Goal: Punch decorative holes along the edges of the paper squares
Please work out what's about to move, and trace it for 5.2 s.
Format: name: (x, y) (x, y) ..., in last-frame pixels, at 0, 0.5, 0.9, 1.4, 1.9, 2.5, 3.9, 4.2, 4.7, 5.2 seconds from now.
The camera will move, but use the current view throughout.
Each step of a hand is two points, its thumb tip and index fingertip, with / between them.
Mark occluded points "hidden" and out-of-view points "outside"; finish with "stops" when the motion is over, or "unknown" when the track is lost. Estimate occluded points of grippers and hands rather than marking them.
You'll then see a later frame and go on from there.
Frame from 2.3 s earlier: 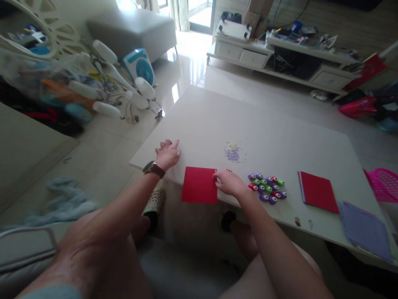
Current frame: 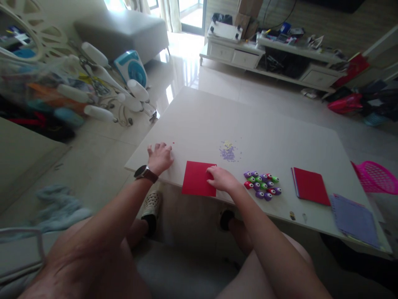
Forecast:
red paper square: (200, 179) (200, 179) (200, 179) (196, 177) (188, 182) (187, 185) stops
red craft punch: (173, 157) (155, 154) stops
red craft punch: (248, 184) (248, 184) (237, 177) (233, 178) (230, 184) (220, 179) (215, 171) stops
left hand: (171, 157)/(172, 151) (194, 175)/(200, 170) (190, 175)/(196, 168) (195, 172)/(197, 165) (195, 174)/(198, 166) (195, 178)/(198, 170) (202, 169)/(202, 175) stops
right hand: (208, 181)/(207, 178) (213, 180)/(213, 177) (241, 183)/(236, 182) (240, 188)/(232, 184) (231, 178)/(225, 175) (222, 182)/(218, 178) (215, 173)/(213, 172) stops

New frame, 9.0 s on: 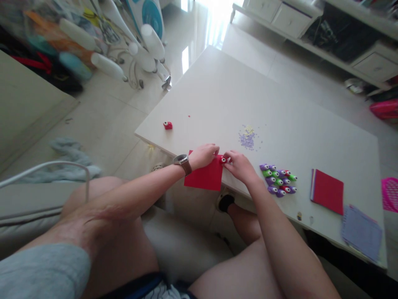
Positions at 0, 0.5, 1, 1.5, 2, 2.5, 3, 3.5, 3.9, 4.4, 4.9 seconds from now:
red craft punch: (223, 159) (223, 159) (222, 159) (223, 160) (224, 159) (230, 159) (240, 160) stops
tiny red paper cutout: hidden hidden hidden hidden hidden hidden (227, 160) (227, 160) (215, 147) (200, 130) (184, 114)
left hand: (214, 155)/(216, 156) (216, 153)/(215, 157) (220, 153)/(216, 157) (226, 156)/(216, 155) (225, 158)/(216, 154) unknown
right hand: (225, 163)/(223, 163) (225, 163)/(223, 162) (223, 158)/(226, 157) (223, 160)/(227, 157) (221, 160)/(226, 160) (229, 163)/(232, 157) (242, 162)/(238, 161) (238, 164)/(236, 159) (235, 163)/(235, 158) (235, 163)/(235, 158) (239, 163)/(235, 159)

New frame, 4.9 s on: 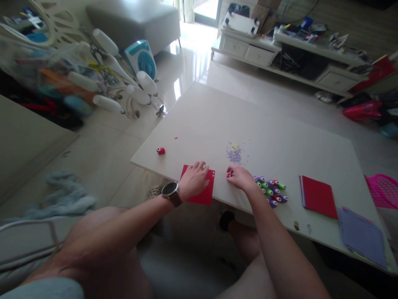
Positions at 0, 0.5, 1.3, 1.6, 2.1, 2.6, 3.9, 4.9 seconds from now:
red craft punch: (229, 174) (224, 172) hidden hidden (162, 152) stops
purple craft punch: hidden (253, 179) (253, 179) (253, 179) (247, 178) (241, 178) (218, 169) (216, 171)
left hand: (207, 177)/(208, 166) (205, 182)/(209, 175) (174, 157)/(180, 158) (165, 152)/(167, 154) (191, 165)/(196, 161) (195, 173)/(200, 170) (198, 166)/(202, 169) (199, 166)/(203, 170)
right hand: (230, 178)/(227, 174) (224, 175)/(221, 173) (198, 166)/(198, 163) (198, 173)/(197, 171) (249, 175)/(244, 173) (244, 180)/(237, 176) (219, 172)/(217, 172) (219, 174)/(216, 174)

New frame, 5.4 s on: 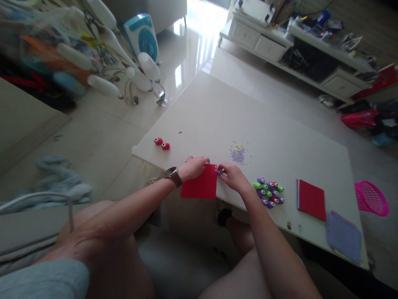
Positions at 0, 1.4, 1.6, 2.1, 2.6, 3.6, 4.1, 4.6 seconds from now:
purple craft punch: (220, 172) (219, 175) (218, 176) (218, 176) (219, 177) (219, 174) (231, 178) (232, 178)
left hand: (202, 166)/(208, 165) (209, 171)/(208, 171) (208, 171)/(207, 170) (215, 171)/(208, 169) (222, 173)/(209, 167) (206, 169)/(206, 169) (202, 174)/(204, 168) (202, 176)/(204, 168)
right hand: (221, 174)/(217, 174) (219, 177)/(219, 177) (219, 177)/(218, 177) (218, 175)/(222, 173) (216, 177)/(222, 177) (219, 176)/(218, 174) (232, 178)/(230, 176) (217, 175)/(223, 175)

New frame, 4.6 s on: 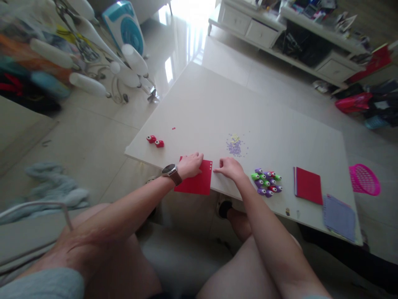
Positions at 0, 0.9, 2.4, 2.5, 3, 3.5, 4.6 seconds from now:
purple craft punch: (229, 171) (230, 172) (230, 172) (230, 172) (225, 168) (212, 160) (159, 138)
left hand: (199, 171)/(201, 163) (200, 171)/(201, 164) (201, 164)/(205, 162) (201, 165)/(205, 163) (203, 169)/(205, 166) (213, 164)/(214, 161) (165, 148)/(159, 138)
right hand: (215, 169)/(221, 169) (241, 150)/(242, 146) (251, 170)/(254, 167) (244, 171)/(247, 167) (226, 170)/(225, 168) (212, 164)/(214, 162) (202, 163)/(201, 164)

